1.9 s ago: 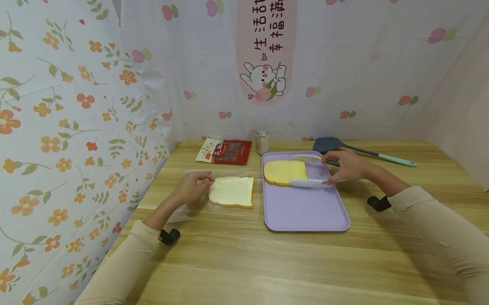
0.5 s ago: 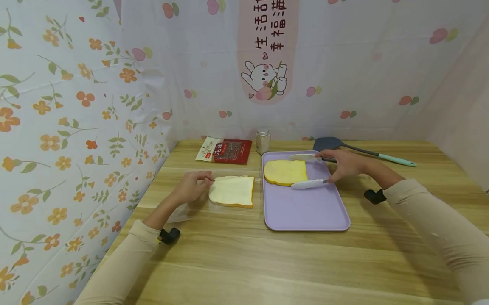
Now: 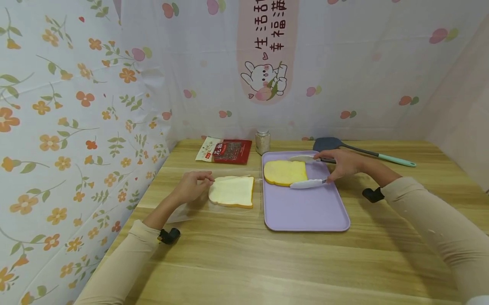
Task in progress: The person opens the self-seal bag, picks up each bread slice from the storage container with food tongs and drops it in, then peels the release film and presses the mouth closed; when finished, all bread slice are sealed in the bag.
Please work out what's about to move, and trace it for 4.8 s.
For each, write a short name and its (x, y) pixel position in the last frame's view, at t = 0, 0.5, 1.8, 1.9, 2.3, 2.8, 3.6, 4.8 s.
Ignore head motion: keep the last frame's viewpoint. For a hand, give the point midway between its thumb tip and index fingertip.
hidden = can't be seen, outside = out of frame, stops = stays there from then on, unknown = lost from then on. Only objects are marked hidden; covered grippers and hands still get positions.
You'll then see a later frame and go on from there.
white-tipped metal food tongs: (334, 169) (334, 170) (328, 179) (326, 179) (318, 181) (312, 183) (298, 186) (282, 186)
yellow bread slice: (285, 172) (285, 173) (277, 182) (275, 182) (269, 184) (263, 184) (250, 187) (233, 188)
right hand: (323, 171) (325, 173) (324, 182) (322, 182) (315, 184) (309, 186) (295, 189) (277, 189)

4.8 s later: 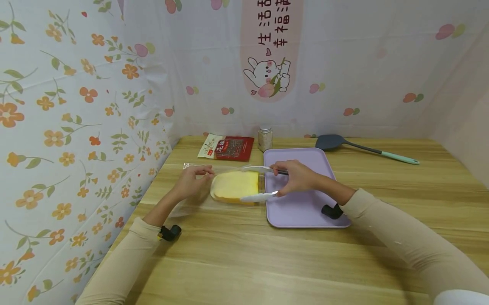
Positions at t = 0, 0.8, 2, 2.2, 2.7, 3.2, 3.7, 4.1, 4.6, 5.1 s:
white-tipped metal food tongs: (284, 183) (278, 184) (289, 183) (293, 182) (306, 181) (326, 178) (348, 176) (361, 177) (374, 180) (378, 182)
right hand: (279, 186) (272, 187) (283, 186) (286, 185) (299, 182) (320, 178) (341, 173) (353, 173) (366, 175) (371, 177)

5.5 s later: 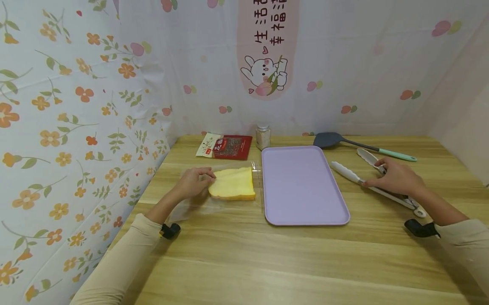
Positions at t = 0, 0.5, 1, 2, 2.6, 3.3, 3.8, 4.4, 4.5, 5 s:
left hand: (216, 180) (219, 178) (227, 161) (246, 160) (251, 165) stops
right hand: (373, 175) (371, 169) (328, 163) (266, 163) (260, 162) (260, 167) stops

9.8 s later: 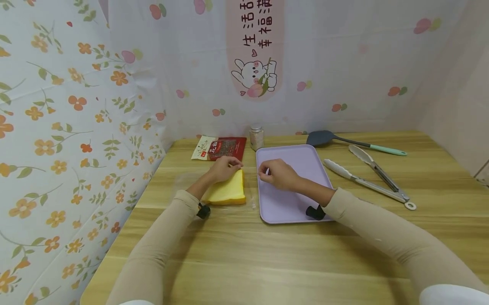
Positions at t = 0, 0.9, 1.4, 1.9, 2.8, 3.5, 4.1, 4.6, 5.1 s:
thin clear release film strip: (255, 188) (254, 189) (256, 189) (265, 187) (331, 216) (353, 212) (343, 213) stops
right hand: (262, 176) (268, 177) (279, 179) (299, 178) (367, 181) (380, 194) (374, 185) (345, 184) (308, 187)

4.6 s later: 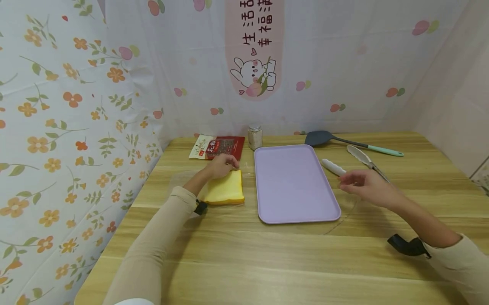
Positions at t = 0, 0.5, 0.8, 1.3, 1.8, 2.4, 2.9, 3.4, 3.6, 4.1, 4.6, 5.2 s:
yellow bread slice: (225, 187) (225, 187) (224, 187) (225, 186) (225, 186) (224, 185) (230, 178) (255, 157) (263, 141) (272, 144) (271, 150) (281, 161)
pale bread slice: hidden hidden hidden hidden hidden hidden hidden (250, 152) (258, 137) (265, 134) (263, 139) (280, 137)
clear self-seal plastic bag: (215, 189) (216, 189) (215, 189) (216, 188) (215, 187) (215, 188) (223, 185) (252, 165) (260, 154) (269, 150) (271, 148) (278, 145)
left hand: (238, 168) (236, 168) (237, 167) (236, 166) (235, 165) (233, 162) (225, 146) (229, 131) (230, 118) (244, 118) (240, 120) (240, 114)
right hand: (343, 184) (307, 187) (283, 194) (253, 200) (242, 199) (244, 201) (261, 182) (288, 147) (304, 126) (311, 130) (309, 139) (322, 114)

